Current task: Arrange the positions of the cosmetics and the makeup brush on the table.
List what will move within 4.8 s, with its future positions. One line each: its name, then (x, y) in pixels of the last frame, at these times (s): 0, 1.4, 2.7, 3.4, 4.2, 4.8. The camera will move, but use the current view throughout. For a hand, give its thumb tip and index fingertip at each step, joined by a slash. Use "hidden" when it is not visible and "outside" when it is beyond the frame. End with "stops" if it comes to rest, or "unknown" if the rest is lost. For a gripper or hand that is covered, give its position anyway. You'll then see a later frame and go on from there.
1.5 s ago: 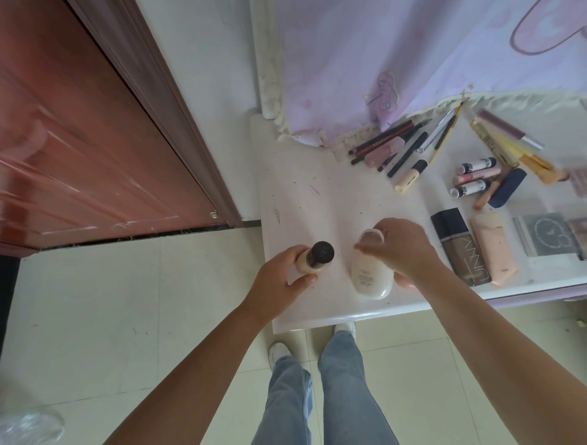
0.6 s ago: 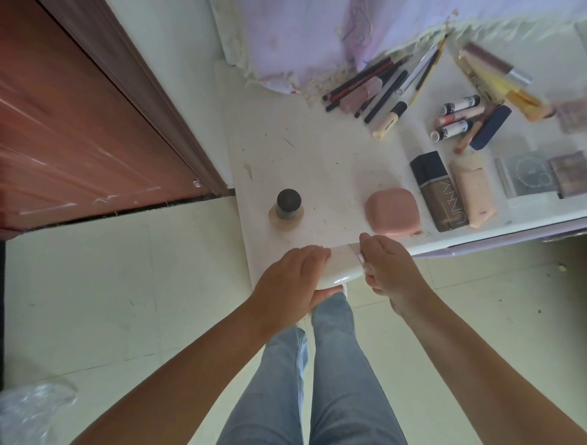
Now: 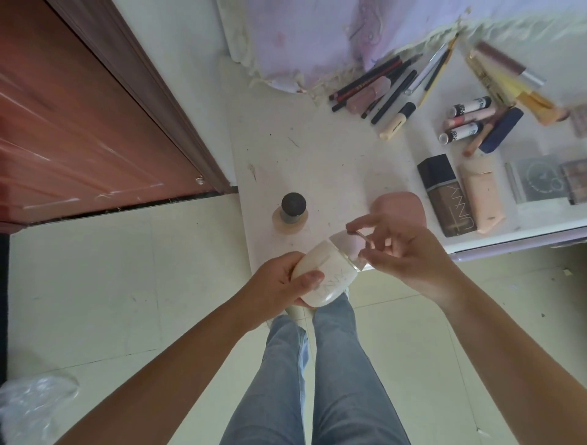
white oval bottle with silver cap: (330, 269) (339, 270) (344, 259) (342, 201) (342, 208) (342, 208)
pink rounded powder compact: (398, 210) (398, 210) (398, 210) (398, 210) (398, 210) (446, 275)
left hand: (321, 269)/(322, 269) (326, 270)/(330, 264) (333, 269)/(334, 252) (282, 286)/(282, 264) (292, 271)/(283, 258) (399, 292)/(358, 247)
right hand: (356, 256)/(369, 252) (355, 250)/(355, 230) (358, 244)/(358, 193) (346, 217)/(345, 176) (370, 240)/(380, 190) (415, 296)/(390, 229)

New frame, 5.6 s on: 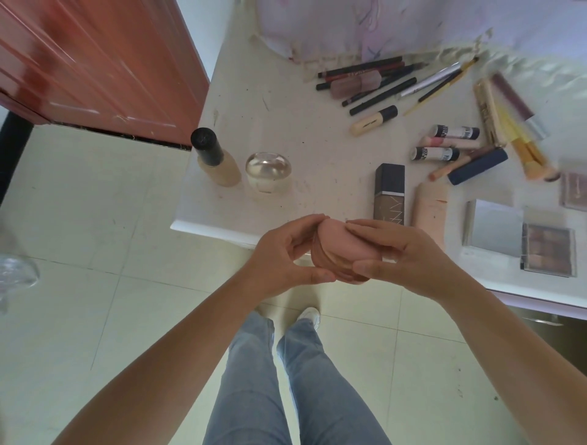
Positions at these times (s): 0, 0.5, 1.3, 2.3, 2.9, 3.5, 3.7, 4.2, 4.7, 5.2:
pink rounded powder compact: (345, 250) (327, 212) stops
brown rectangular bottle with square black cap: (389, 196) (389, 196) (389, 208) (379, 276) (354, 254) (365, 268) (371, 269) (382, 273) (413, 244) (405, 193)
left hand: (325, 280)/(325, 215) (312, 243)/(316, 214) (318, 242)/(303, 211) (322, 302)/(334, 265) (306, 270)/(311, 239) (336, 287)/(339, 256) (347, 290)/(350, 263) (357, 296)/(366, 270) (358, 270)/(350, 246) (287, 269)/(282, 232)
right hand: (344, 266)/(339, 221) (354, 162)/(347, 174) (368, 185)/(395, 161) (388, 289)/(393, 255) (391, 253)/(407, 214) (373, 257)/(385, 232) (379, 265)/(390, 222) (395, 294)/(400, 236) (392, 268)/(444, 187) (390, 211)/(418, 141)

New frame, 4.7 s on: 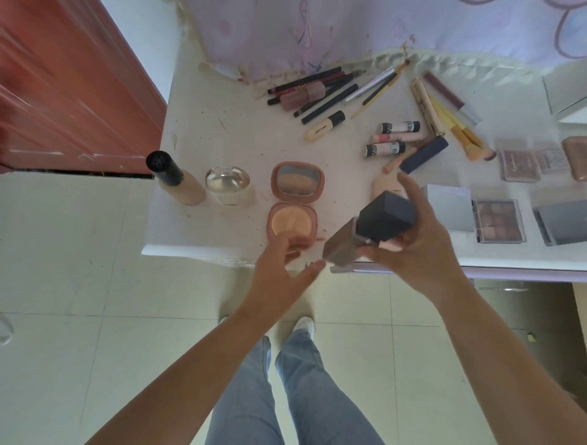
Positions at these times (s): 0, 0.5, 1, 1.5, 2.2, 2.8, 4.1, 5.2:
brown rectangular bottle with square black cap: (365, 230) (355, 186) stops
peach cosmetic tube: (385, 185) (385, 185) (385, 185) (384, 234) (394, 267) (377, 284) (394, 222) (393, 218)
square silver compact: (449, 207) (449, 207) (449, 207) (449, 207) (449, 207) (449, 207) (449, 207) (455, 225)
left hand: (325, 264)/(314, 242) (263, 276)/(253, 241) (259, 290)/(251, 241) (309, 289)/(299, 259) (369, 277)/(358, 254) (354, 294)/(367, 289) (359, 238)/(347, 224) (446, 247)/(414, 201)
right hand: (354, 256)/(387, 175) (348, 205)/(361, 138) (369, 205)/(391, 172) (367, 202)/(392, 183) (379, 223)/(388, 250) (385, 265)/(374, 237) (386, 184)/(372, 181) (467, 256)/(450, 224)

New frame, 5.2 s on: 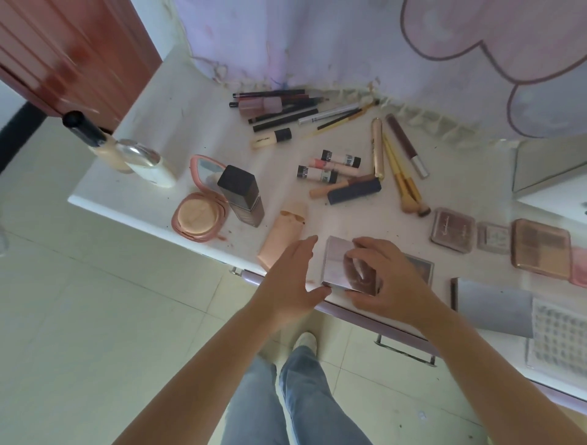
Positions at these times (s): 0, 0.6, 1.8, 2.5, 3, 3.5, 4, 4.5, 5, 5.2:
square silver compact: (349, 265) (356, 263) (345, 268) (341, 252) (343, 250) (342, 245) stops
nine-pan eyeshadow palette with clear lid: (418, 270) (418, 270) (418, 270) (418, 270) (418, 270) (413, 276) (420, 249) (419, 264) (411, 246) (402, 245)
left hand: (331, 283)/(318, 229) (346, 270)/(341, 243) (327, 282)/(335, 243) (309, 272)/(319, 253) (321, 276)/(324, 247) (375, 273)/(366, 243) (385, 238)/(395, 223) (372, 221)/(397, 222) (406, 284)/(386, 211) (362, 260)/(363, 210)
right hand: (347, 299)/(348, 263) (352, 279)/(345, 266) (365, 256)/(367, 264) (360, 210)/(353, 217) (389, 260)/(396, 217) (408, 309)/(413, 267) (405, 286)/(430, 262) (417, 309)/(432, 237) (403, 278)/(414, 234) (410, 272)/(419, 240)

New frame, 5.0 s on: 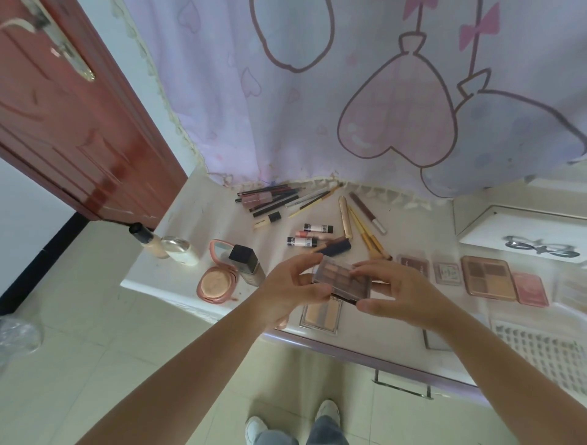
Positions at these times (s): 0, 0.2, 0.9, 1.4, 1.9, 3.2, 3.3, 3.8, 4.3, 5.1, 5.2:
nine-pan eyeshadow palette with clear lid: (342, 280) (341, 281) (351, 306) (372, 328) stops
rectangular silver mirrored powder compact: (438, 339) (438, 339) (438, 339) (438, 339) (438, 339) (427, 406) (424, 413) (432, 398) (459, 377) (450, 352) (450, 349)
left hand: (338, 302)/(335, 262) (324, 296)/(324, 263) (337, 324)/(340, 280) (366, 339)/(359, 319) (362, 333)/(351, 314) (401, 406)/(404, 366) (398, 417)/(400, 371) (404, 412)/(403, 360) (421, 395)/(423, 340) (421, 370)/(406, 351) (420, 369)/(409, 354)
right hand: (349, 304)/(347, 273) (350, 298)/(346, 276) (376, 272)/(365, 283) (402, 276)/(388, 295) (401, 279)/(391, 293) (426, 433)/(417, 400) (421, 441)/(411, 399) (420, 419)/(409, 375) (456, 375)/(436, 353) (462, 331)/(452, 325) (461, 320)/(450, 317)

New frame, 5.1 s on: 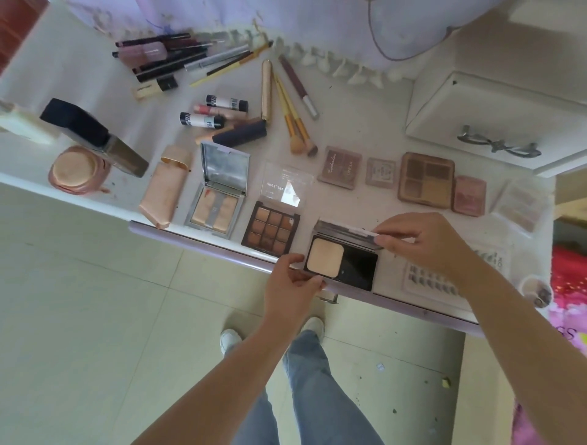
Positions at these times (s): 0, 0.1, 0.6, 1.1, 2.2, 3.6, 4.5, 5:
rectangular silver mirrored powder compact: (342, 259) (342, 254) (336, 244) stops
clear box of false eyelashes: (454, 273) (454, 273) (454, 273) (454, 273) (454, 273) (427, 280) (424, 289) (425, 286)
left hand: (321, 277)/(309, 257) (321, 276)/(309, 260) (309, 265)/(299, 257) (285, 264)/(281, 261) (381, 296)/(382, 291) (396, 305)/(419, 237) (392, 310)/(391, 264) (392, 302)/(388, 259)
right hand: (373, 237)/(365, 231) (376, 225)/(365, 221) (370, 204)/(360, 206) (373, 205)/(361, 206) (445, 317)/(448, 235) (486, 302)/(442, 241) (487, 188)/(477, 191) (482, 180)/(467, 179)

